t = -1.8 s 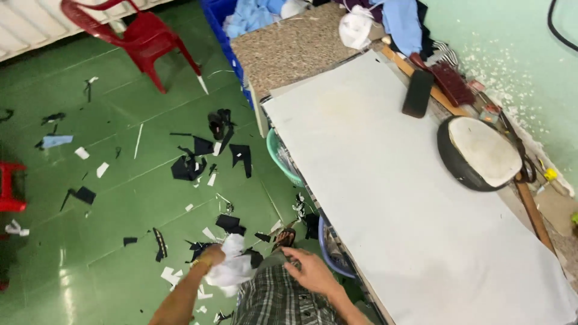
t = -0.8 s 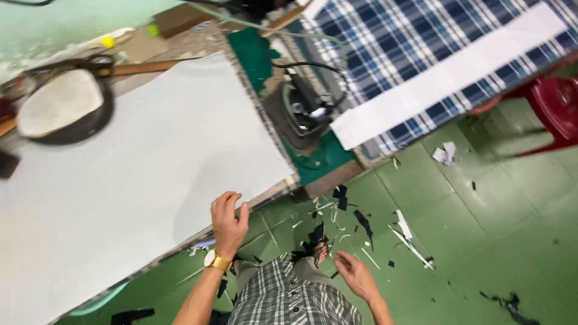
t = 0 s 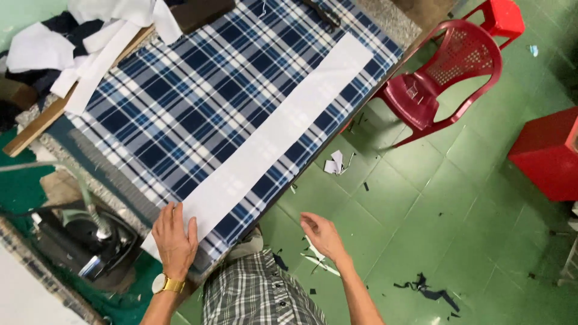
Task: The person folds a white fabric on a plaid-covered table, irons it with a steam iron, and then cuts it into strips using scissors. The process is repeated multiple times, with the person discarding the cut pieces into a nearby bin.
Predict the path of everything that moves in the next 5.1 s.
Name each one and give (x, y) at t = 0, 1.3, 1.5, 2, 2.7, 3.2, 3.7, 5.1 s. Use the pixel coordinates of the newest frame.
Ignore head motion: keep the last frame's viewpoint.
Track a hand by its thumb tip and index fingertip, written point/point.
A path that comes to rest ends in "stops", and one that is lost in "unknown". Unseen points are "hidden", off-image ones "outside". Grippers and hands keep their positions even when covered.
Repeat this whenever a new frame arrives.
long white fabric strip: (266, 144) (284, 119) (285, 110) (276, 126) (260, 91) (281, 113) (275, 109) (275, 109)
left hand: (192, 219)/(180, 205) (165, 221)/(160, 226) (164, 205)/(157, 206) (176, 191)/(168, 184) (163, 194)/(161, 187) (195, 221)/(186, 218) (203, 162)/(174, 171) (256, 116)/(233, 111)
right hand: (302, 221)/(300, 213) (362, 36)/(363, 34) (370, 30)/(372, 21) (354, 41)/(345, 33) (365, 23)/(360, 18) (378, 42)/(370, 40) (336, 35)/(342, 22) outside

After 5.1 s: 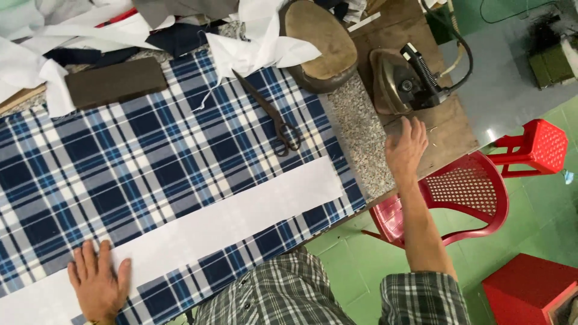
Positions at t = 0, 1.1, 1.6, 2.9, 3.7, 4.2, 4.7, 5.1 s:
steam iron with black handle: (408, 81) hidden (333, 168) (206, 248) (296, 199) (86, 291) (7, 321) (113, 298)
left hand: (127, 262)/(104, 242) (137, 255)/(110, 241) (132, 255)/(104, 243) outside outside outside outside outside

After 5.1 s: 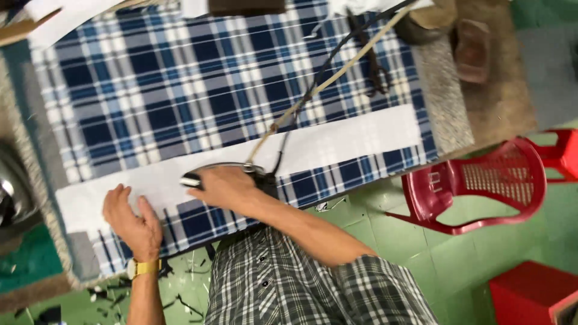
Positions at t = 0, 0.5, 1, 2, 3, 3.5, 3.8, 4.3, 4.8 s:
steam iron with black handle: (230, 181) (408, 136) (457, 126) (485, 52) stops
long white fabric strip with frayed edge: (361, 5) (361, 5) (361, 5) (361, 5) outside outside outside (324, 137) (273, 161)
left hand: (139, 199)/(129, 189) (247, 156)/(235, 147) (272, 145)/(264, 139) (272, 149)/(258, 140) (366, 81)/(327, 35) (306, 11)/outside (107, 63)/(105, 57) (193, 187)/(190, 185) (127, 183)/(97, 187)
right hand: (188, 192)/(200, 184) (407, 106)/(413, 119) (454, 102)/(459, 113) outside outside unknown

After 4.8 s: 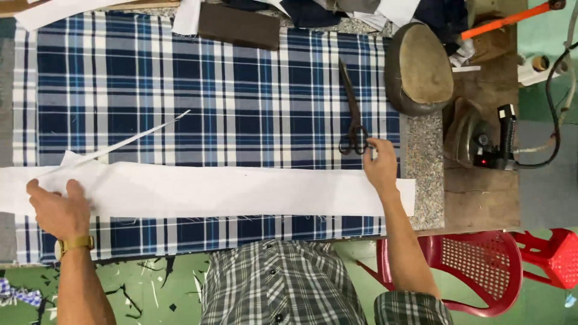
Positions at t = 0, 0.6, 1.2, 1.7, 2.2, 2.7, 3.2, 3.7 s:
long white fabric strip with frayed edge: (239, 190) (259, 186) (250, 186) (240, 185) (247, 187) (251, 189) stops
large dark tailor's scissors: (353, 113) (360, 125) (149, 228) (101, 244) (105, 241) (100, 240) (282, 159) (338, 113)
thin white fabric sliver: (135, 137) (135, 137) (135, 137) (135, 137) (135, 137) (135, 137) outside hidden
left hand: (73, 183)/(38, 181) (26, 221)/(23, 218) (31, 214)/(37, 214) (31, 219)/(35, 220) (31, 219)/(36, 220) (34, 224)/(38, 225) outside (179, 201)/(159, 176)
right hand: (369, 150)/(368, 141) (359, 142)/(364, 128) (166, 216)/(180, 246) (106, 237)/(118, 257) (115, 237)/(126, 254) (114, 252)/(122, 252) (281, 181)/(280, 163) (348, 144)/(349, 124)

